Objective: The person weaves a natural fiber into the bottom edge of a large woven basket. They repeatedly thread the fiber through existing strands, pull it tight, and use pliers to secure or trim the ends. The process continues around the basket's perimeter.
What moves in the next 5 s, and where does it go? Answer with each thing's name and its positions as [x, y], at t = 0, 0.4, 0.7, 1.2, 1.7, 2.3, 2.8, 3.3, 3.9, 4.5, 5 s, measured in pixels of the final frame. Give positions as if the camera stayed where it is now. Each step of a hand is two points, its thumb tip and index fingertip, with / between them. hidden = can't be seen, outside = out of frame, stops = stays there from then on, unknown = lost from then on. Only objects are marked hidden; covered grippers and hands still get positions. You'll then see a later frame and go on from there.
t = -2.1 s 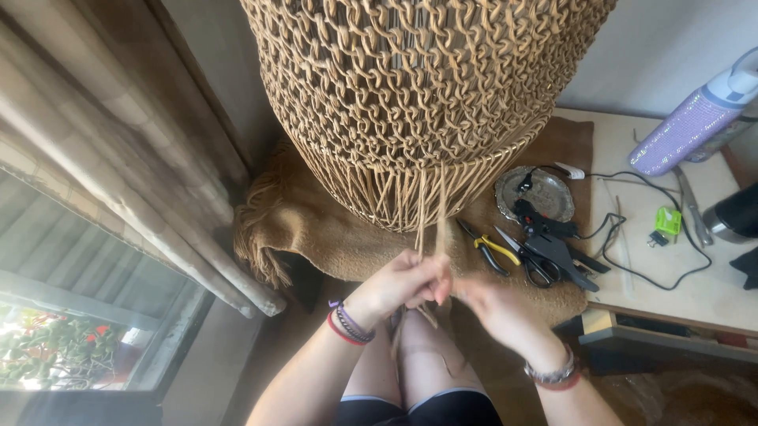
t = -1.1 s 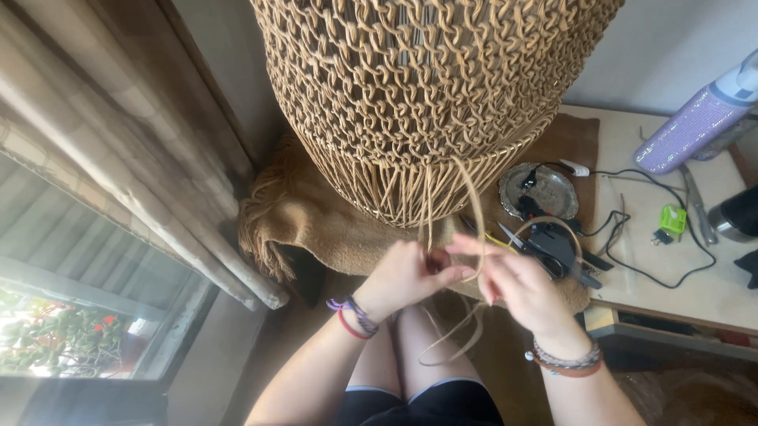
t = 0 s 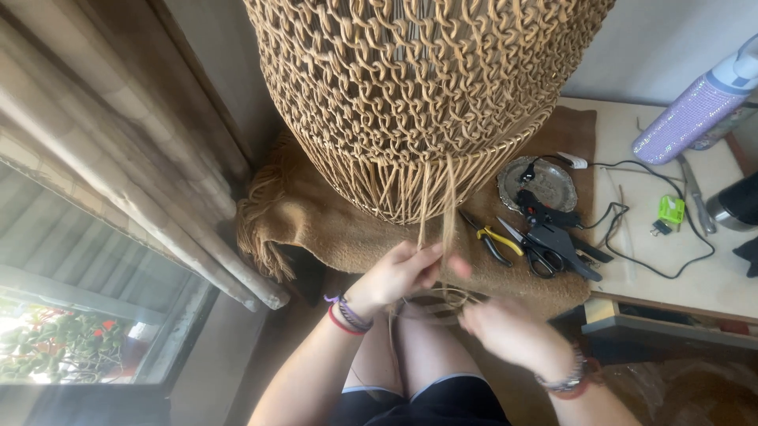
tan natural fiber strand: [448, 254] [461, 247] [447, 251] [474, 237] [486, 223] [492, 223] [494, 240] [520, 191] [554, 148] [525, 187] [532, 177]
left hand: [442, 243]/[467, 273] [452, 253]/[453, 249] [450, 251]/[443, 284] [403, 241]/[422, 247] [454, 263]/[433, 264] [434, 206]/[425, 206] [431, 213]/[426, 218] [427, 213]/[421, 215] [431, 214]/[428, 212] [409, 249]/[439, 209] [407, 225]/[418, 227]
right hand: [478, 323]/[484, 336] [470, 275]/[459, 267] [470, 259]/[460, 257] [468, 256]/[456, 266] [482, 161]/[482, 198] [460, 166]/[444, 152] [460, 164]/[449, 157] [468, 155]/[464, 152] [535, 132]/[515, 132] [469, 188]/[475, 150] [477, 136]/[461, 144]

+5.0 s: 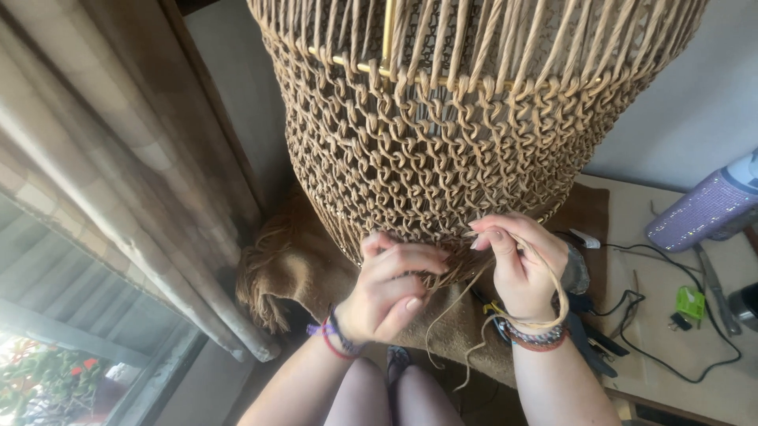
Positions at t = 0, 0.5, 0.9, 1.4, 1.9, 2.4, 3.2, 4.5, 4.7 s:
tan natural fiber strand: [550, 270] [559, 265] [593, 261] [600, 276] [568, 302] [542, 287] [461, 309] [472, 326] [463, 343]
left hand: [415, 305]/[426, 304] [405, 297]/[420, 290] [444, 309]/[436, 304] [453, 314]/[445, 288] [446, 285]/[445, 277] [441, 280]/[439, 279] [476, 314]/[469, 311] [471, 366]/[480, 378] [462, 379]/[456, 402]
right hand: [494, 221]/[477, 226] [505, 216]/[483, 221] [560, 247]/[527, 252] [602, 271]/[581, 263] [508, 242]/[509, 211] [495, 270]/[469, 276] [462, 358]/[447, 351] [464, 328]/[486, 338] [463, 339]/[471, 342]

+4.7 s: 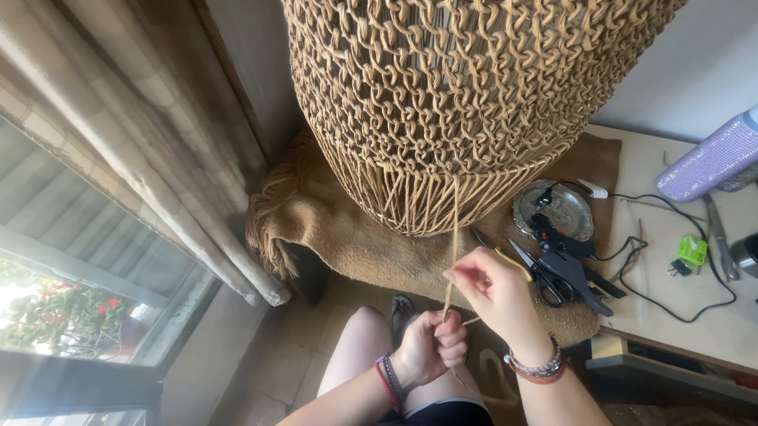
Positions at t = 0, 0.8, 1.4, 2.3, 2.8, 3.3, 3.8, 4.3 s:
tan natural fiber strand: [450, 282] [459, 288] [479, 333] [461, 232] [443, 238] [444, 229] [445, 226] [444, 221]
left hand: [446, 316]/[437, 335] [454, 202]/[461, 242] [457, 202]/[449, 240] [466, 253]/[454, 258] [441, 261]/[429, 261] [456, 240]/[450, 240] [465, 228]/[459, 231] [462, 225]/[457, 228]
right hand: [447, 274]/[456, 278] [502, 262]/[495, 258] [530, 261]/[505, 261] [469, 233]/[466, 228] [448, 230]/[445, 238] [461, 213]/[463, 208] [492, 277]/[507, 263] [516, 291]/[527, 286]

